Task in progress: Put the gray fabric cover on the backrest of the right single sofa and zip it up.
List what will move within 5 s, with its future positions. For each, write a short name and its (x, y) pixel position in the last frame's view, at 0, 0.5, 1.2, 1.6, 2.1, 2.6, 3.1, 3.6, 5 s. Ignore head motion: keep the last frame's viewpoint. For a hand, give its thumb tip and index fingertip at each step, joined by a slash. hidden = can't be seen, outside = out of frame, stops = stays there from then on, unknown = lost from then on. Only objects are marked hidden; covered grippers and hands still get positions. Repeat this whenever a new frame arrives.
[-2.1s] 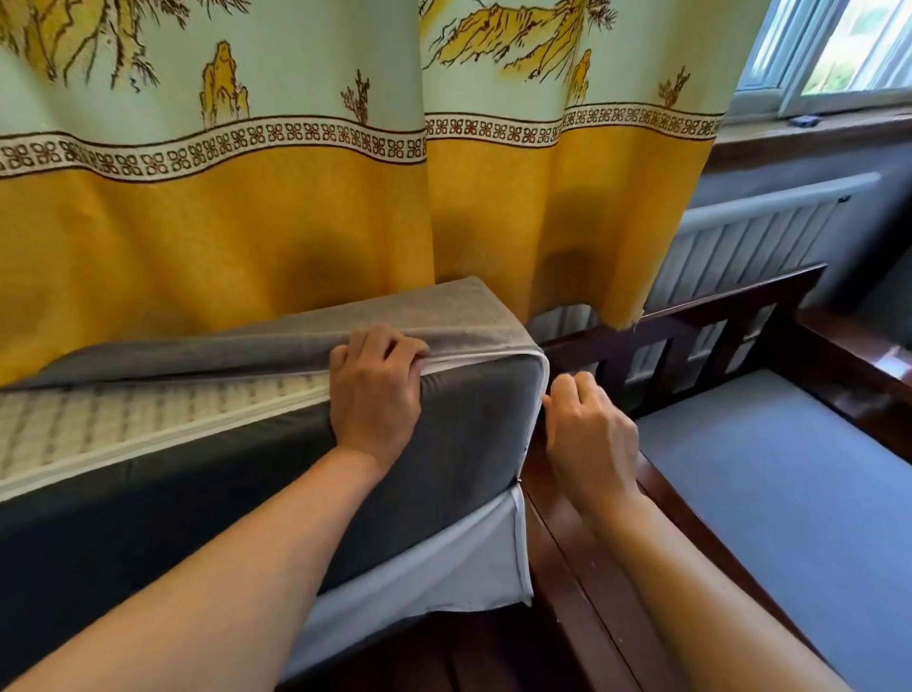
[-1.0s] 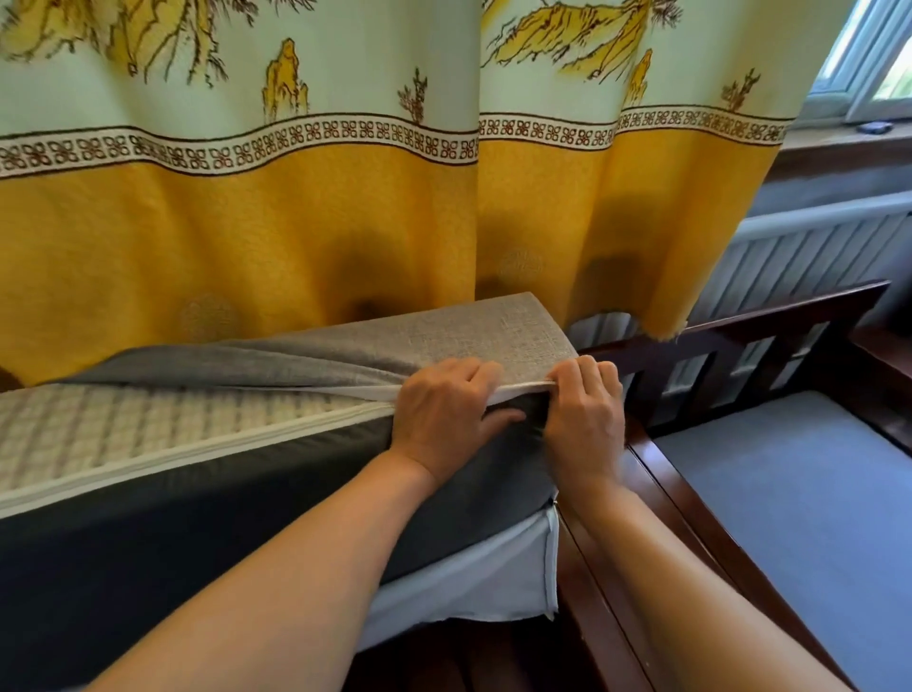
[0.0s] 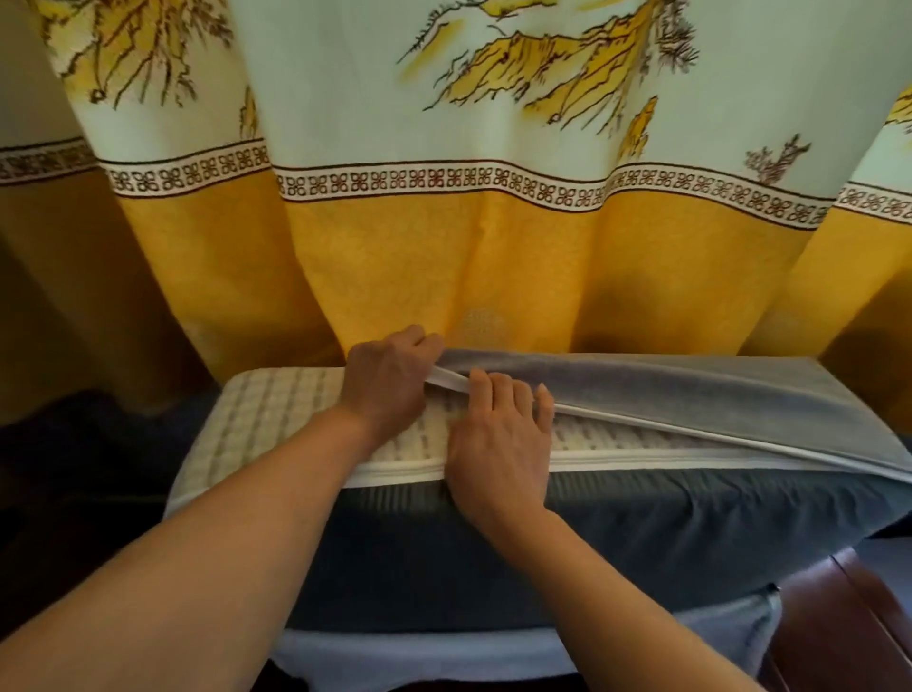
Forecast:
gray fabric zip cover: (627, 392) (598, 391) (591, 384) (566, 374) (527, 371) (504, 374) (468, 378) (461, 421) (429, 471)
dark and cream backrest cushion: (499, 521) (516, 509) (526, 508) (507, 498) (469, 495) (438, 499) (438, 505) (459, 552) (426, 612)
left hand: (412, 377)/(426, 365) (369, 363)/(364, 357) (389, 345)/(382, 340) (311, 347)/(311, 342) (290, 357)/(301, 358) (292, 361)/(290, 364) (249, 358)/(237, 377) (201, 473)/(213, 471) (209, 493)/(188, 504)
right hand: (469, 419)/(476, 384) (441, 402)/(445, 386) (438, 377)/(426, 368) (366, 395)/(390, 354) (313, 403)/(356, 356) (272, 416)/(317, 357) (288, 416)/(326, 370) (320, 437)/(334, 443) (192, 502)/(214, 533)

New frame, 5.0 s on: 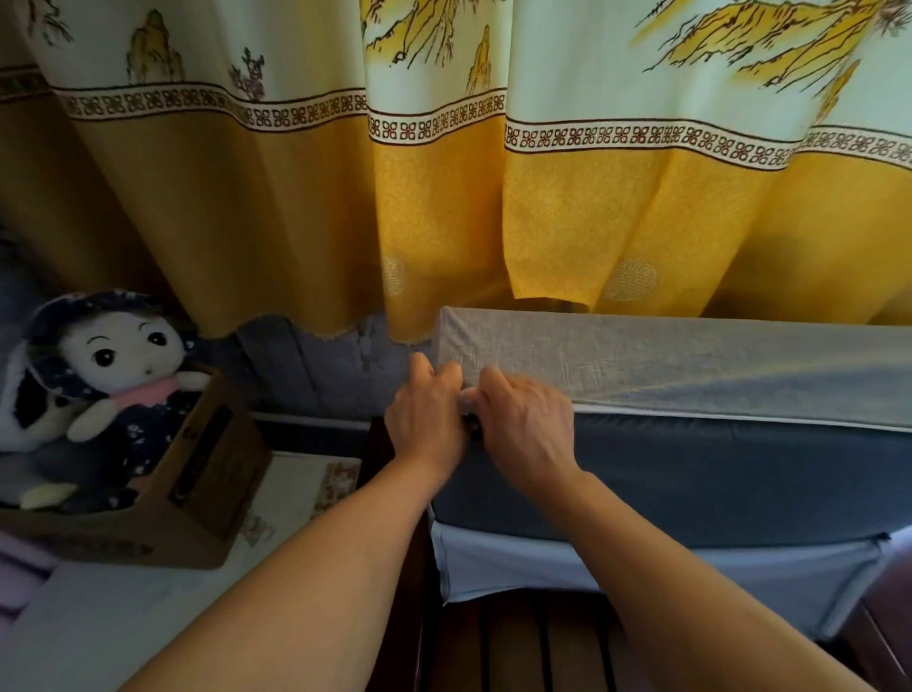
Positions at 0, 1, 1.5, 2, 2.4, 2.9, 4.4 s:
gray fabric zip cover: (670, 371) (727, 366) (775, 379) (794, 369) (799, 377) (798, 463) (795, 642)
dark and cream backrest cushion: (670, 471) (696, 470) (733, 463) (780, 450) (775, 462) (748, 467) (791, 467)
left hand: (458, 385)/(449, 390) (719, 427)/(748, 397) outside outside outside outside outside
right hand: (473, 384)/(491, 407) outside/(886, 425) outside outside outside outside outside

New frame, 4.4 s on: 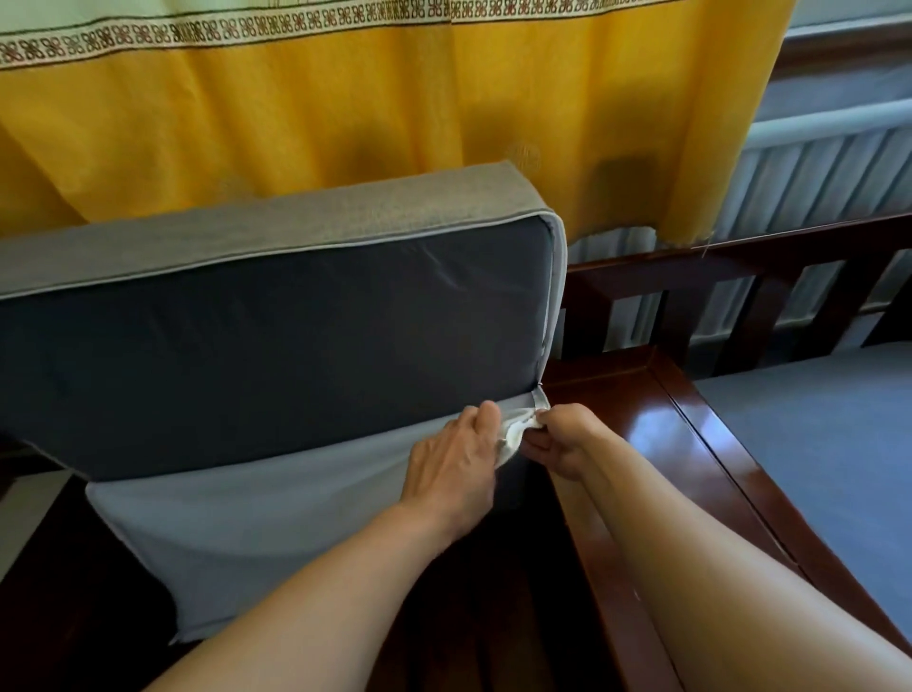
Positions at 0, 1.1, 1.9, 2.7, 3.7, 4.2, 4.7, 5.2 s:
gray fabric zip cover: (285, 485) (460, 400) (473, 387) (467, 382) (484, 363) (470, 378) stops
left hand: (493, 446)/(496, 422) (555, 259)/(560, 265) (539, 209)/(531, 220) stops
right hand: (542, 420)/(527, 418) (554, 296)/(545, 296) (571, 365)/(561, 345) (547, 392)/(539, 375) (569, 371)/(558, 373) (540, 360)/(540, 360) (538, 376)/(535, 388) (541, 368)/(532, 367)

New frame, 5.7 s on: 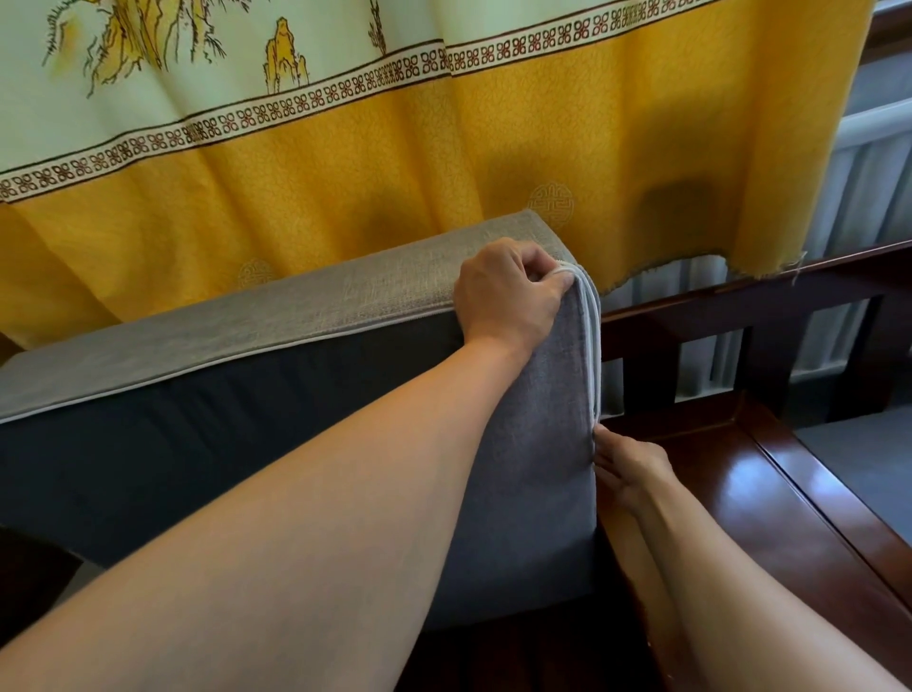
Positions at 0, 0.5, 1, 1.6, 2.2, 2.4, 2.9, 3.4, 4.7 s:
gray fabric zip cover: (499, 471) (498, 471) (500, 468) (505, 464) (501, 466) (496, 465) (489, 446) (489, 453) (464, 448)
left hand: (571, 264)/(561, 275) (573, 261)/(563, 275) (573, 262)/(561, 274) (574, 262)/(561, 273) (574, 261)/(563, 274) (576, 262)/(565, 273) (577, 271)/(567, 274) (573, 271)/(567, 275) (515, 297)/(516, 281)
right hand: (586, 427)/(588, 440) (587, 421)/(589, 423) (598, 413)/(594, 428) (590, 435)/(590, 449) (592, 416)/(602, 435) (597, 398)/(604, 417) (605, 332)/(597, 348) (616, 364)/(589, 340) (607, 315)/(572, 271)

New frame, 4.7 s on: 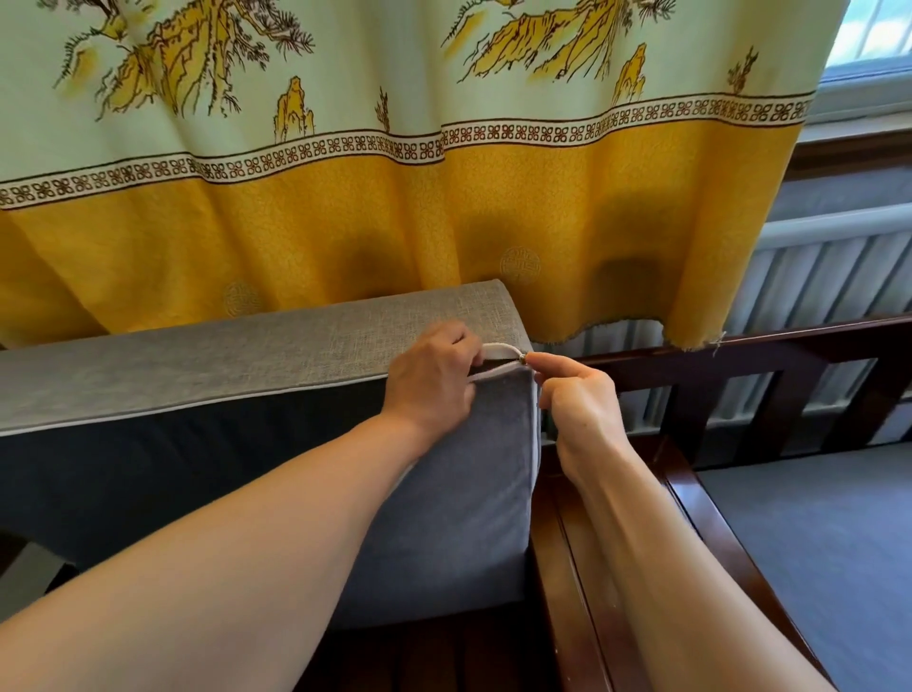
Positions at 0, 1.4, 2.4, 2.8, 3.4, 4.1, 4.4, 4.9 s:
gray fabric zip cover: (420, 499) (366, 479) (282, 487) (224, 482) (182, 473) (126, 479) (109, 479) (50, 492)
left hand: (476, 374)/(478, 362) (391, 374)/(376, 378) (243, 443)/(249, 421) (210, 408)/(195, 410) (209, 400)/(202, 402) (28, 453)/(11, 445) (28, 460)/outside outside
right hand: (546, 403)/(524, 359) (526, 362)/(524, 343) (440, 418)/(421, 385) (415, 421)/(418, 375) (234, 445)/(224, 401) (185, 450)/(174, 417) (47, 475)/(54, 433) outside

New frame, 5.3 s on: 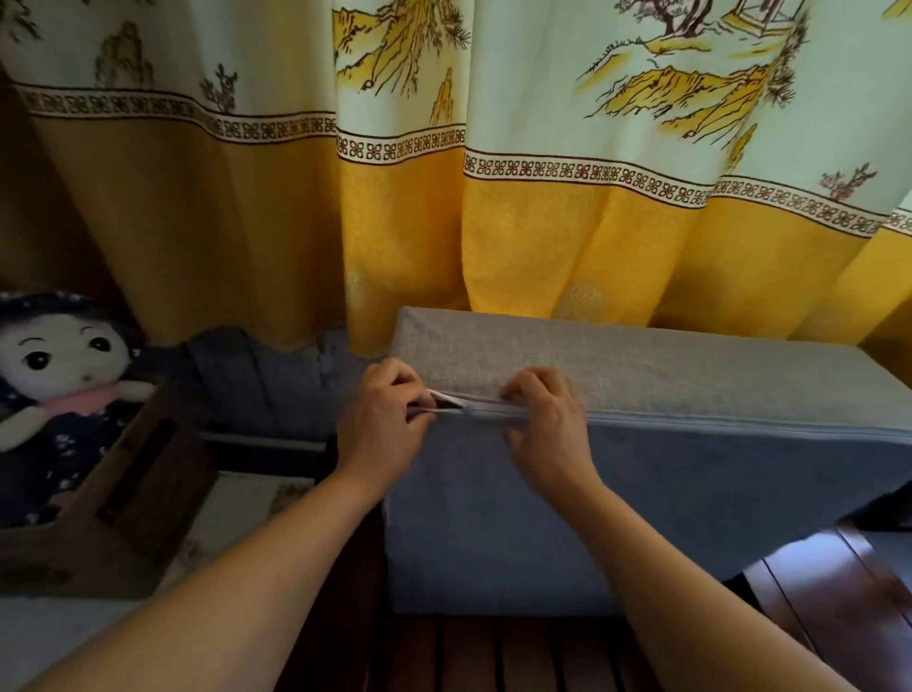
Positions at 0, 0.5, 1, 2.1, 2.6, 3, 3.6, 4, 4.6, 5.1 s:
gray fabric zip cover: (620, 471) (627, 473) (602, 476) (552, 484) (551, 482) (544, 486) (533, 487) (519, 483) (522, 480) (535, 486)
left hand: (430, 411)/(427, 408) (472, 397)/(463, 404) (390, 407)/(390, 413) (389, 414)/(395, 419) (387, 434)/(390, 443) (391, 478)/(387, 475) (388, 486)/(377, 491) (389, 518)/(384, 518) (389, 514)/(387, 513) (383, 522)/(386, 515)
right hand: (514, 424)/(506, 392) (502, 412)/(503, 406) (410, 419)/(406, 400) (404, 397)/(402, 401) (409, 393)/(405, 398) (413, 414)/(393, 406) (409, 458)/(383, 426) (410, 473)/(380, 446) (422, 492)/(381, 462) (424, 496)/(388, 464)

